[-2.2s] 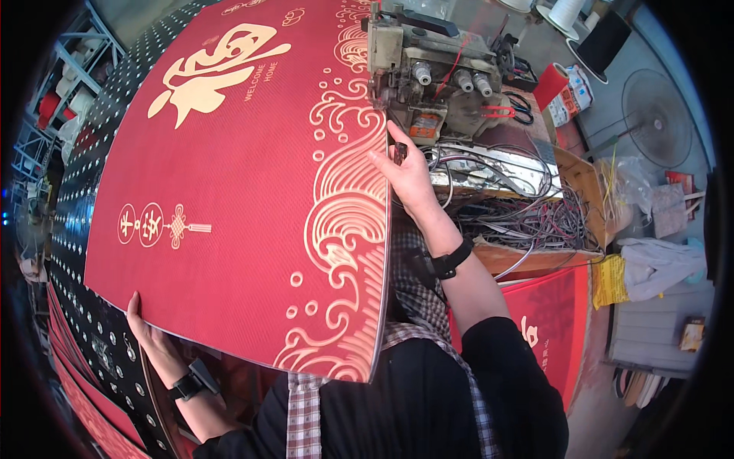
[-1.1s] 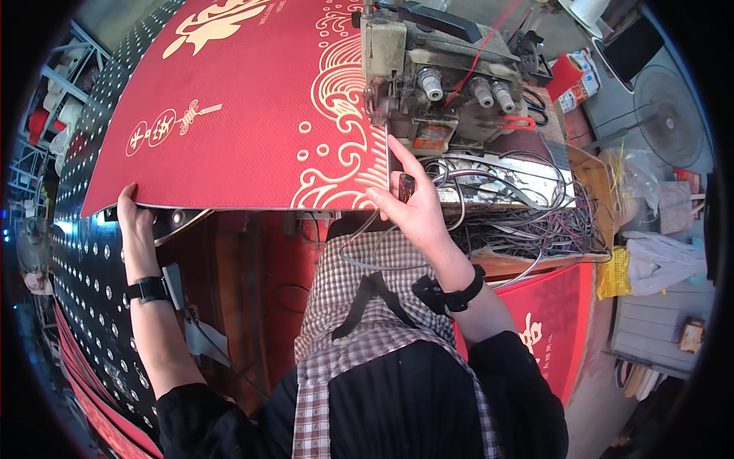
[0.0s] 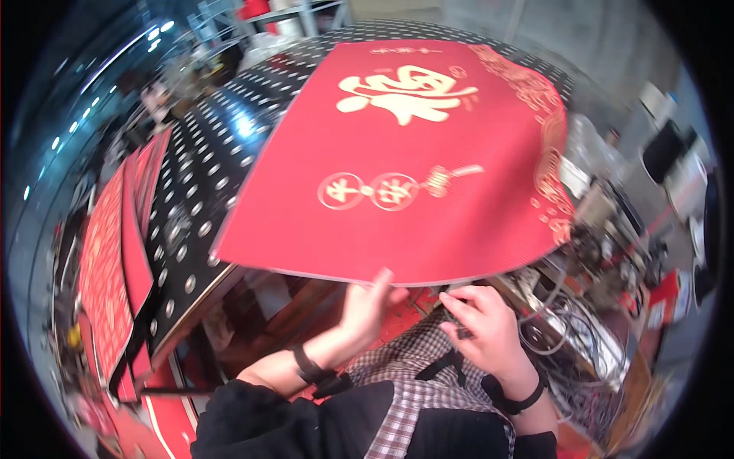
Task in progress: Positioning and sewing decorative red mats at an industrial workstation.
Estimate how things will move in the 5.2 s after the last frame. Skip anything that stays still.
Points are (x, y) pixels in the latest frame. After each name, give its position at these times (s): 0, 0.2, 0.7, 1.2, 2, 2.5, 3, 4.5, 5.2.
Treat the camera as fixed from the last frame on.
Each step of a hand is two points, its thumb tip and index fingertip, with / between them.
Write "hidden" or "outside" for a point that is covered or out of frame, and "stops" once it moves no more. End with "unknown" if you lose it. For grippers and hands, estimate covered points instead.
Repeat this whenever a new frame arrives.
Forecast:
red decorative mat with gold characters: (407, 132) (349, 148) (331, 143) (364, 136) (331, 199) (351, 186) (345, 196) (352, 182) (355, 181)
small dark thread snips: (461, 329) (468, 320) (487, 295) (488, 308) (519, 364) (541, 320) (539, 319) hidden hidden
left hand: (391, 270)/(391, 259) (397, 324)/(407, 309) (226, 166)/(194, 157) (264, 145)/(258, 147) (151, 258)/(172, 238) (218, 197)/(203, 204) (223, 207)/(208, 210) (234, 207)/(211, 211) (236, 206)/(212, 214)
right hand: (451, 327)/(449, 299) (430, 315)/(417, 288) (466, 296)/(464, 285) (465, 309)/(465, 295) (484, 378)/(490, 345) (520, 317)/(518, 294) (517, 318)/(515, 293) unknown

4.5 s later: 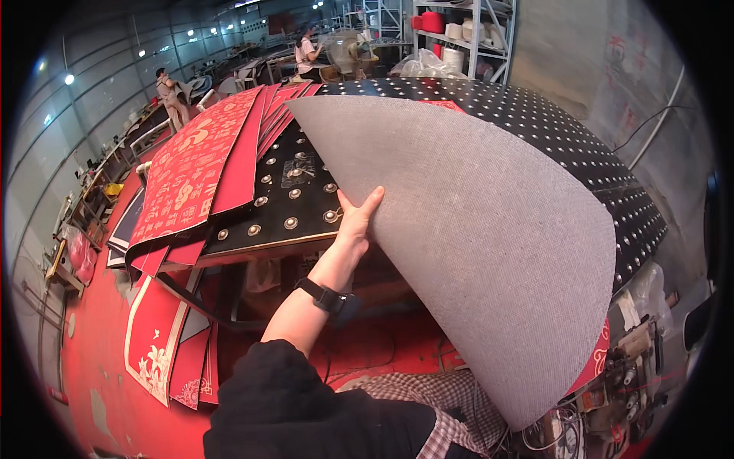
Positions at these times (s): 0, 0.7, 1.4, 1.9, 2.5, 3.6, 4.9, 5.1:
red decorative mat with gold characters: (476, 224) (478, 225) (477, 226) (477, 230) (487, 239) (499, 263) (529, 261) (541, 249)
small dark thread snips: hidden hidden hidden hidden hidden (562, 392) (580, 387) (562, 401)
left hand: (380, 191)/(349, 182) (382, 191)/(349, 184) (381, 192)/(349, 184) (377, 190)/(345, 181) (383, 192)/(350, 184) (320, 161)/(331, 169) (364, 181)/(375, 186) (391, 180)/(395, 182)

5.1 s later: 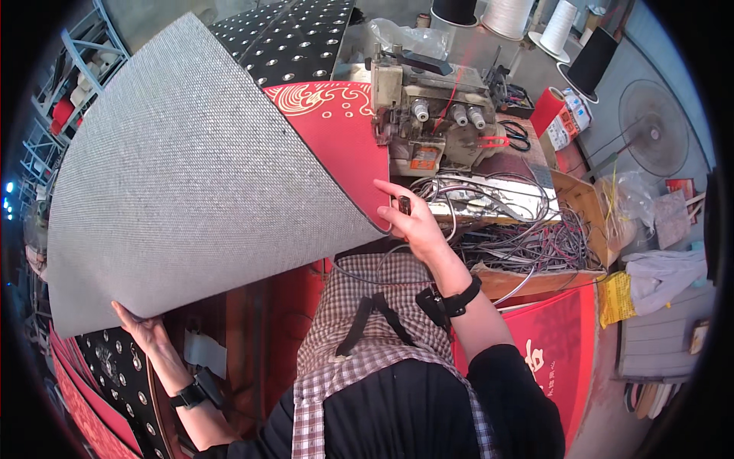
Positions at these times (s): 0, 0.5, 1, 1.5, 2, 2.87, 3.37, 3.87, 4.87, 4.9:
red decorative mat with gold characters: (206, 178) (218, 189) (214, 216) (222, 167) (235, 137) (262, 80) (197, 145) (145, 239) (187, 181) (189, 183)
small dark thread snips: (404, 207) (398, 207) (395, 187) (397, 246) (399, 247) (386, 247) (377, 247) hidden hidden hidden
left hand: (113, 303)/(121, 289) (97, 363)/(110, 333) (155, 347)/(156, 337) (150, 276)/(153, 268) (157, 212)/(160, 206) (185, 138)/(185, 137) (188, 213)/(189, 205) (156, 364)/(154, 354) (111, 214)/(115, 216) (105, 227)/(111, 222)
right hand: (381, 210)/(378, 184) (372, 216)/(377, 180) (372, 194)/(378, 162) (369, 259)/(374, 210) (374, 252)/(378, 213) (369, 193)/(381, 144) (355, 245)/(344, 225) (295, 252)/(278, 247) (380, 233)/(371, 221) (390, 208)/(379, 190)

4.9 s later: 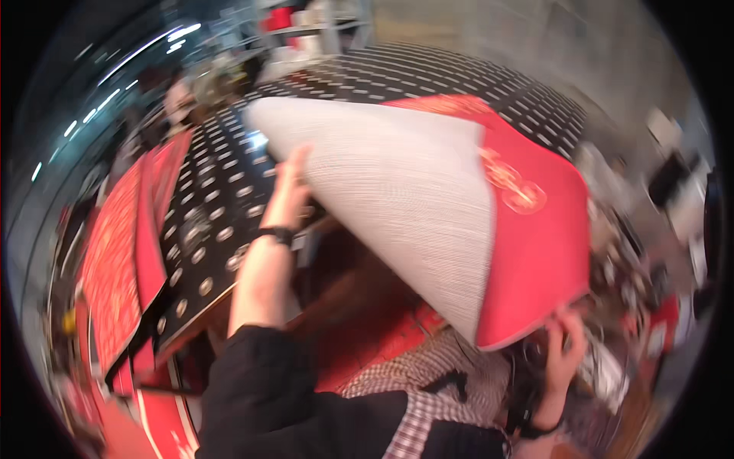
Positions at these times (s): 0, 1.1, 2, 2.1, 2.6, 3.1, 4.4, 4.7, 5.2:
red decorative mat with gold characters: (430, 195) (401, 271) (398, 279) (401, 276) (441, 238) (465, 201) (406, 279) (405, 281) (439, 244)
small dark thread snips: hidden (554, 299) (535, 321) (542, 311) (535, 329) (566, 283) (505, 354) (508, 351) (550, 302)
left hand: (300, 153)/(300, 150) (164, 247)/(186, 243) (169, 273)/(187, 266) (176, 271)/(196, 266) (231, 242)/(245, 235) (284, 208)/(295, 202) (136, 277)/(150, 255) (164, 294)/(176, 274) (217, 281)/(227, 268)
right hand: (551, 324)/(555, 307) (540, 292)/(553, 268) (521, 315)/(541, 290) (528, 304)/(544, 281) (524, 319)/(533, 300) (558, 273)/(559, 269) (490, 348)/(515, 325) (494, 342)/(520, 319) (531, 291)/(546, 275)

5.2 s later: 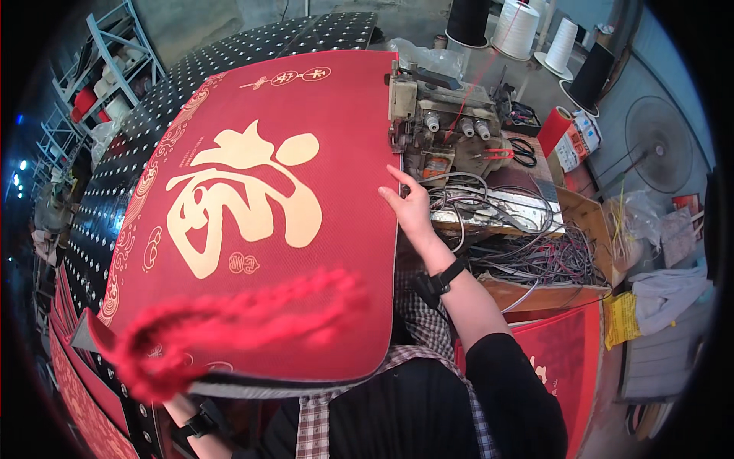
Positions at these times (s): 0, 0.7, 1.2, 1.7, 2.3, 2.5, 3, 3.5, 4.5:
red decorative mat with gold characters: (252, 212) (265, 157) (277, 120) (281, 130) (287, 112) (290, 94) (303, 73) (305, 65) (295, 77)
small dark thread snips: (404, 190) (397, 204) (403, 191) (399, 249) (402, 222) (404, 212) (413, 199) (443, 194) (381, 191)
left hand: (138, 365)/(140, 350) (131, 274)/(136, 267) (145, 205)/(142, 206) (147, 279)/(162, 263) (185, 214)/(191, 206) (192, 190)/(199, 184) (214, 141)/(219, 139) (214, 108)/(212, 106) (340, 157)/(344, 151)
right hand: (375, 193)/(382, 169) (375, 207)/(382, 179) (379, 193)/(380, 171) (374, 251)/(376, 222) (376, 225)/(382, 196) (379, 213)/(385, 186) (395, 195)/(398, 175) (436, 196)/(441, 176) (387, 166)/(370, 190)

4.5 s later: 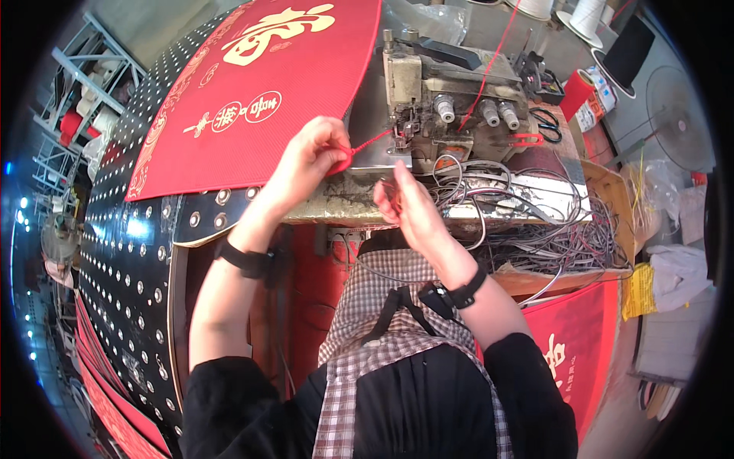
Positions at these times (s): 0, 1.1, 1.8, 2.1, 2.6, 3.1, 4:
red decorative mat with gold characters: (270, 69) (269, 70) (268, 68) (265, 70) (263, 72) (263, 73) (254, 71)
small dark thread snips: (392, 195) (362, 178) (352, 173) (363, 163) (378, 195) (373, 186) (355, 256)
left hand: (341, 158)/(344, 152) (340, 152)/(336, 138) (342, 152)/(337, 140) (343, 152)/(337, 140) (348, 155)/(343, 143) (352, 158)/(347, 147) (273, 170)/(280, 143)
right hand: (398, 165)/(379, 194) (365, 153)/(355, 182) (356, 175)/(370, 140) (352, 185)/(377, 142) (381, 174)/(363, 190) (375, 166)/(368, 193) (364, 252)/(363, 240)

